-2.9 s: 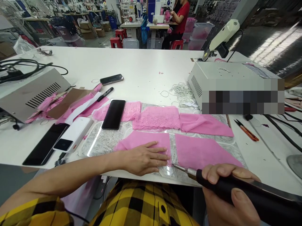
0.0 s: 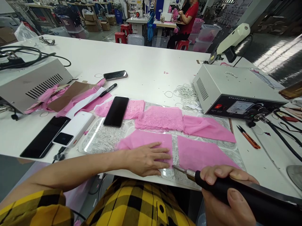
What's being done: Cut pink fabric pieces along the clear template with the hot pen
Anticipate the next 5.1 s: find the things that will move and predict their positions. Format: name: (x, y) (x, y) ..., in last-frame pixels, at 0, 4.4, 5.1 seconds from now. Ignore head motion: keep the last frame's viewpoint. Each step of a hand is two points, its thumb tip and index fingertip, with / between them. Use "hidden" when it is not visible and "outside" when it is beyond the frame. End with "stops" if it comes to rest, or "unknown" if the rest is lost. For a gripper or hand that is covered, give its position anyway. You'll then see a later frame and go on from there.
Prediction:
black hot cutting pen: (237, 191) (145, 160) (120, 158)
left hand: (161, 176)/(170, 168) (101, 157)/(117, 155) (102, 157)/(118, 157)
right hand: (229, 185)/(234, 178) (149, 156)/(155, 146) (116, 155)/(124, 147)

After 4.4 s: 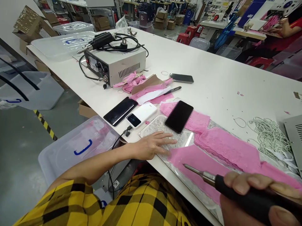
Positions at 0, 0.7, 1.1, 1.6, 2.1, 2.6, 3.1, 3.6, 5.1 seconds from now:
black hot cutting pen: (248, 199) (219, 179) (219, 179) (268, 193) outside (292, 174) (288, 172) (266, 171) (234, 166)
left hand: (155, 148)/(170, 155) (156, 149)/(170, 157) (157, 150)/(169, 158) (160, 149)/(173, 155) (190, 164)/(194, 158) (189, 165)/(191, 159) (189, 164)/(191, 159) (163, 159)/(174, 157) (159, 163)/(168, 163)
right hand: (275, 206)/(273, 194) (217, 173)/(223, 168) (215, 174)/(223, 170) (259, 180)/(265, 174) (258, 156)/(270, 153) (251, 152)/(262, 150) (246, 150)/(258, 153) (246, 158)/(255, 155) (223, 157)/(231, 155)

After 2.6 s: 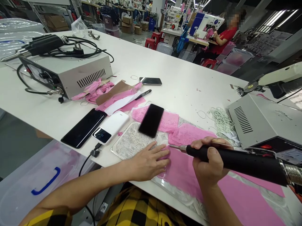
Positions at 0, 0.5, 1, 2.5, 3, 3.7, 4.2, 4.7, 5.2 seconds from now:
black hot cutting pen: (234, 160) (231, 160) (219, 162) (196, 167) (192, 166) (220, 171) (301, 199) outside outside
left hand: (167, 170)/(168, 162) (167, 170)/(169, 163) (139, 174)/(150, 168) (137, 180)/(146, 176) (134, 181)/(145, 179) (130, 178)/(146, 176) (162, 162)/(172, 158) (163, 161)/(171, 153) (163, 161)/(171, 153)
right hand: (208, 147)/(214, 143) (204, 146)/(212, 147) (205, 153)/(210, 149) (186, 160)/(192, 156) (180, 159)/(187, 155) (199, 158)/(203, 153) (266, 177)/(273, 175) (281, 182)/(292, 182) (275, 180)/(282, 178)

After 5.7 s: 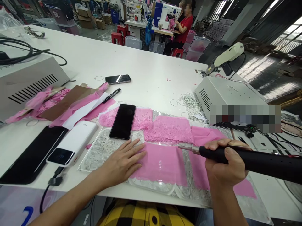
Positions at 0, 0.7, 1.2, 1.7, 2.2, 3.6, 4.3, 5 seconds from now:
black hot cutting pen: (242, 159) (226, 154) (214, 150) (233, 152) (268, 174) (270, 186) (266, 185) outside
left hand: (140, 163)/(147, 152) (140, 164)/(146, 154) (140, 165)/(146, 154) (139, 163)/(147, 153) (139, 161)/(148, 152) (139, 162)/(148, 151) (140, 162)/(148, 151) (180, 185)/(185, 180)
right hand: (224, 150)/(229, 146) (209, 147)/(216, 144) (193, 143)/(198, 139) (210, 143)/(213, 139) (239, 163)/(243, 159) (244, 173)/(246, 166) (240, 173)/(244, 168) (289, 181)/(294, 176)

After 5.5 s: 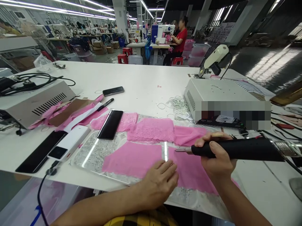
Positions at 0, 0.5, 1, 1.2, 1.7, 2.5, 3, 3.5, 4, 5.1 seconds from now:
black hot cutting pen: (237, 149) (223, 145) (223, 144) (222, 143) (232, 142) (220, 143) outside outside outside (277, 164)
left hand: (175, 182)/(178, 176) (178, 183)/(180, 168) (177, 182)/(180, 169) (177, 182)/(180, 168) (175, 179)/(180, 169) (176, 181)/(180, 168) (176, 177)/(181, 168) (174, 175)/(181, 168) (174, 175)/(181, 168) (175, 179)/(180, 169)
right hand: (211, 143)/(214, 138) (203, 139)/(206, 135) (201, 138)/(202, 135) (200, 137)/(202, 134) (207, 136)/(211, 133) (197, 136)/(200, 136) (274, 151)/(283, 149) (269, 157)/(276, 156) (262, 154)/(270, 156) (245, 152)/(252, 151)

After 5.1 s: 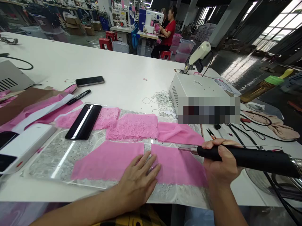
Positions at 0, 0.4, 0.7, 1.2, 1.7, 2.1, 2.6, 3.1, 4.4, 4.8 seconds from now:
black hot cutting pen: (243, 158) (229, 155) (224, 153) (211, 159) (200, 156) (203, 157) (205, 163) (262, 177) (286, 186) (290, 189)
left hand: (156, 178)/(161, 166) (156, 178)/(161, 166) (157, 179)/(161, 167) (157, 187)/(159, 182) (158, 191)/(156, 184) (157, 190)/(157, 186) (157, 190)/(157, 184) (155, 180)/(162, 173) (157, 177)/(161, 164) (156, 177)/(161, 163)
right hand: (219, 147)/(224, 146) (206, 145)/(210, 144) (203, 145)/(209, 144) (194, 153)/(198, 147) (183, 151)/(187, 146) (185, 151)/(189, 147) (187, 158)/(189, 152) (228, 163)/(231, 156) (250, 166)/(257, 164) (255, 168)/(262, 167)

